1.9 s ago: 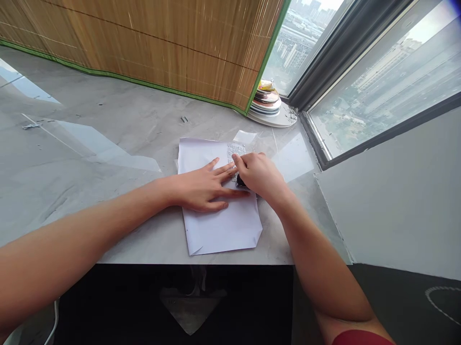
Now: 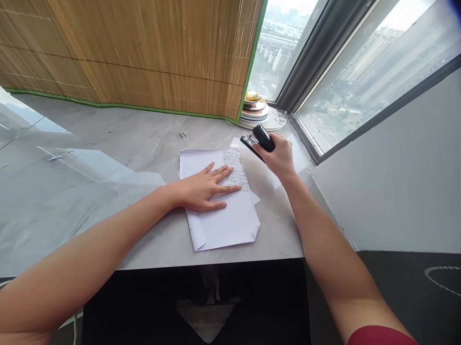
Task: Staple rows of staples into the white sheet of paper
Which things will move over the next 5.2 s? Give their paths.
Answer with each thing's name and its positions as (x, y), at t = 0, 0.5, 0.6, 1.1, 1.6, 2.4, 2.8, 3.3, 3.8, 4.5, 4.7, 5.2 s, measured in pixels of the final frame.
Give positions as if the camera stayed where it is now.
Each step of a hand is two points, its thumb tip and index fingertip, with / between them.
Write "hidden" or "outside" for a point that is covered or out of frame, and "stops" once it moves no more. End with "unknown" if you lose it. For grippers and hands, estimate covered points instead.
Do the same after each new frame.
black stapler with orange button: (260, 143) (214, 174) (213, 174) (225, 170) (223, 170) (221, 156) (220, 156) (220, 169) (226, 172) stops
left hand: (226, 206)/(242, 188) (194, 138)/(200, 155) (194, 136)/(200, 150) (197, 135)/(205, 148) (186, 131)/(198, 143) (186, 131)/(206, 137) (194, 140)/(205, 139) (187, 138)/(188, 128) (200, 134)/(197, 123) (180, 138)/(183, 131) (188, 150)/(190, 140) (187, 150)/(193, 142)
right hand: (254, 144)/(262, 149) (214, 178)/(224, 177) (214, 179)/(224, 177) (235, 168)/(227, 167) (238, 171)/(227, 166) (233, 160)/(214, 155) (231, 158)/(214, 157) (221, 176)/(221, 170) (224, 156)/(223, 153) (259, 144)/(254, 147) (266, 150)/(261, 150) (265, 148)/(258, 142)

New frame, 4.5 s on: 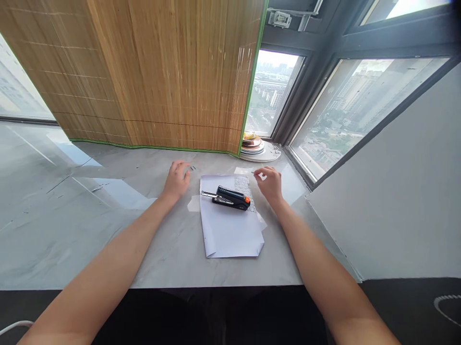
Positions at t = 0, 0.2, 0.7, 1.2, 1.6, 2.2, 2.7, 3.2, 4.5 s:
black stapler with orange button: (231, 198) (231, 198) (231, 198) (231, 198) (228, 195) (233, 190) (231, 191) (234, 189) (263, 190)
white sheet of paper with staple rows: (230, 217) (230, 217) (230, 217) (230, 217) (230, 217) (230, 217) (230, 217) (230, 217) (221, 208)
pair of short staple strips: (193, 168) hidden hidden hidden hidden (215, 185) (212, 186) hidden hidden
left hand: (191, 171)/(194, 165) (197, 179)/(199, 171) (197, 180)/(201, 172) (193, 174)/(198, 176) (205, 176)/(207, 178) (213, 186)/(216, 182) (217, 189)/(217, 188) (218, 188)/(217, 189) (215, 198)/(217, 186)
right hand: (256, 174)/(252, 176) (264, 178)/(259, 178) (263, 176)/(256, 171) (238, 188)/(232, 185) (227, 198)/(223, 188) (231, 193)/(227, 183) (230, 193)/(226, 185) (232, 191)/(230, 182) (260, 193)/(254, 185)

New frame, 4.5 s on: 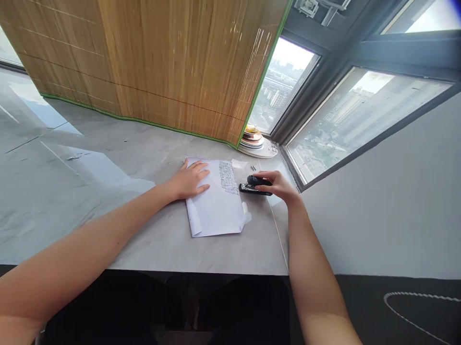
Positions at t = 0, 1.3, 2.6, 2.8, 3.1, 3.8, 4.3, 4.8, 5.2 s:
black stapler with orange button: (256, 185) (254, 194) (241, 190) (241, 190) (239, 191) (237, 191) (236, 192) (239, 188) (245, 187)
left hand: (209, 187)/(212, 175) (218, 219)/(239, 208) (224, 220)/(235, 202) (223, 221)/(235, 202) unknown
right hand: (255, 187)/(250, 178) (251, 200)/(242, 192) (232, 192)/(225, 186) (232, 190)/(225, 184) (230, 191)/(222, 187) (229, 193)/(223, 191) (228, 193)/(228, 197) (231, 189)/(228, 188) (237, 186)/(236, 184)

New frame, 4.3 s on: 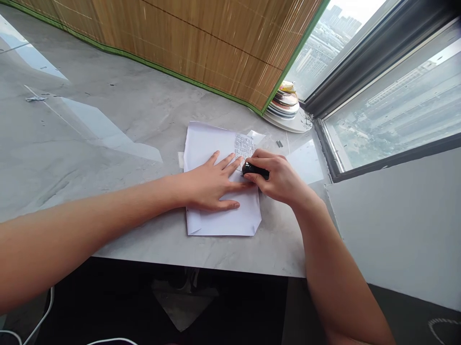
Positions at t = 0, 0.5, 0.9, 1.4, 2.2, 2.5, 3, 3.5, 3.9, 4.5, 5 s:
black stapler with orange button: (256, 172) (262, 168) (270, 167) (276, 162) (260, 177) (272, 189) (265, 185) (265, 185) (193, 163) (141, 156) (141, 156)
white sheet of paper with staple rows: (222, 181) (222, 181) (222, 181) (221, 183) (256, 199) (263, 201) (263, 201) (257, 196) (189, 182) (146, 176) (146, 176)
left hand: (238, 207)/(251, 185) (238, 206)/(251, 183) (238, 206)/(254, 184) (236, 193)/(244, 172) (203, 107)/(196, 135) (202, 107)/(195, 134) (197, 112)/(181, 120) (195, 115)/(177, 121) (66, 21)/(79, 73) outside/(26, 66) outside/(40, 69)
right hand: (247, 174)/(247, 178) (253, 168)/(249, 166) (261, 164)/(258, 161) (273, 170)/(280, 168) (258, 185)/(263, 186) (288, 174)/(285, 183) (303, 173)/(299, 183) (256, 150)/(265, 140) (187, 129)/(206, 118) (199, 112)/(206, 128) (247, 140)/(246, 149)

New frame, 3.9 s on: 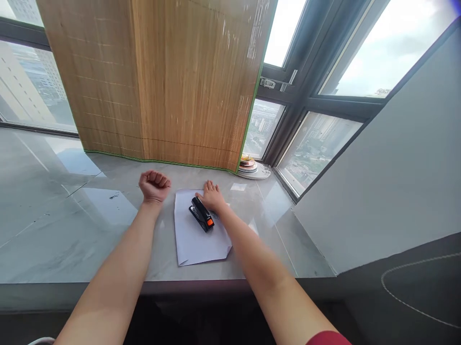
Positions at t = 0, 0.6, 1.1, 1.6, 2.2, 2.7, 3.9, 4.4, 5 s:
black stapler with orange button: (202, 214) (170, 215) (170, 215) (170, 216) (216, 216) (215, 212) (225, 198) stops
white sheet of paper with staple rows: (201, 228) (173, 229) (173, 229) (173, 231) (217, 228) stops
left hand: (154, 168)/(152, 182) (120, 168)/(130, 184) (129, 168)/(134, 183) (133, 168)/(136, 184) (197, 178)/(188, 188) (204, 197)/(193, 198) (205, 195)/(193, 196) (205, 188)/(201, 195) (204, 188)/(201, 195)
right hand: (196, 193)/(205, 184) (202, 183)/(206, 190) (232, 191)/(234, 197) (169, 207)/(162, 199) (218, 210)/(213, 200) (213, 225)/(219, 215) (242, 187)/(237, 189) (235, 196)/(232, 195) (236, 196)/(234, 194)

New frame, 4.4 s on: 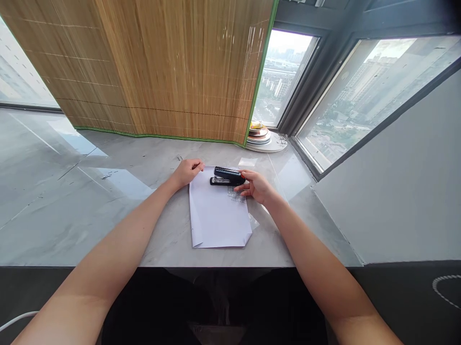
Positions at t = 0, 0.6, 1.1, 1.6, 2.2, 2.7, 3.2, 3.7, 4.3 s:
black stapler with orange button: (228, 176) (228, 176) (228, 177) (228, 176) (228, 177) (227, 177) (239, 165) (226, 176) (222, 184)
left hand: (204, 165)/(201, 173) (203, 165)/(200, 173) (203, 165)/(200, 173) (204, 165)/(200, 173) (204, 165)/(200, 173) (202, 162)/(198, 172) (191, 145)/(202, 168) (204, 156)/(208, 175) (203, 157)/(204, 152)
right hand: (240, 174)/(237, 171) (242, 173)/(239, 171) (242, 173)/(238, 172) (242, 173)/(239, 171) (243, 174)/(237, 170) (237, 169)/(238, 170) (240, 169)/(240, 164) (228, 182)/(221, 184) (224, 187)/(224, 179)

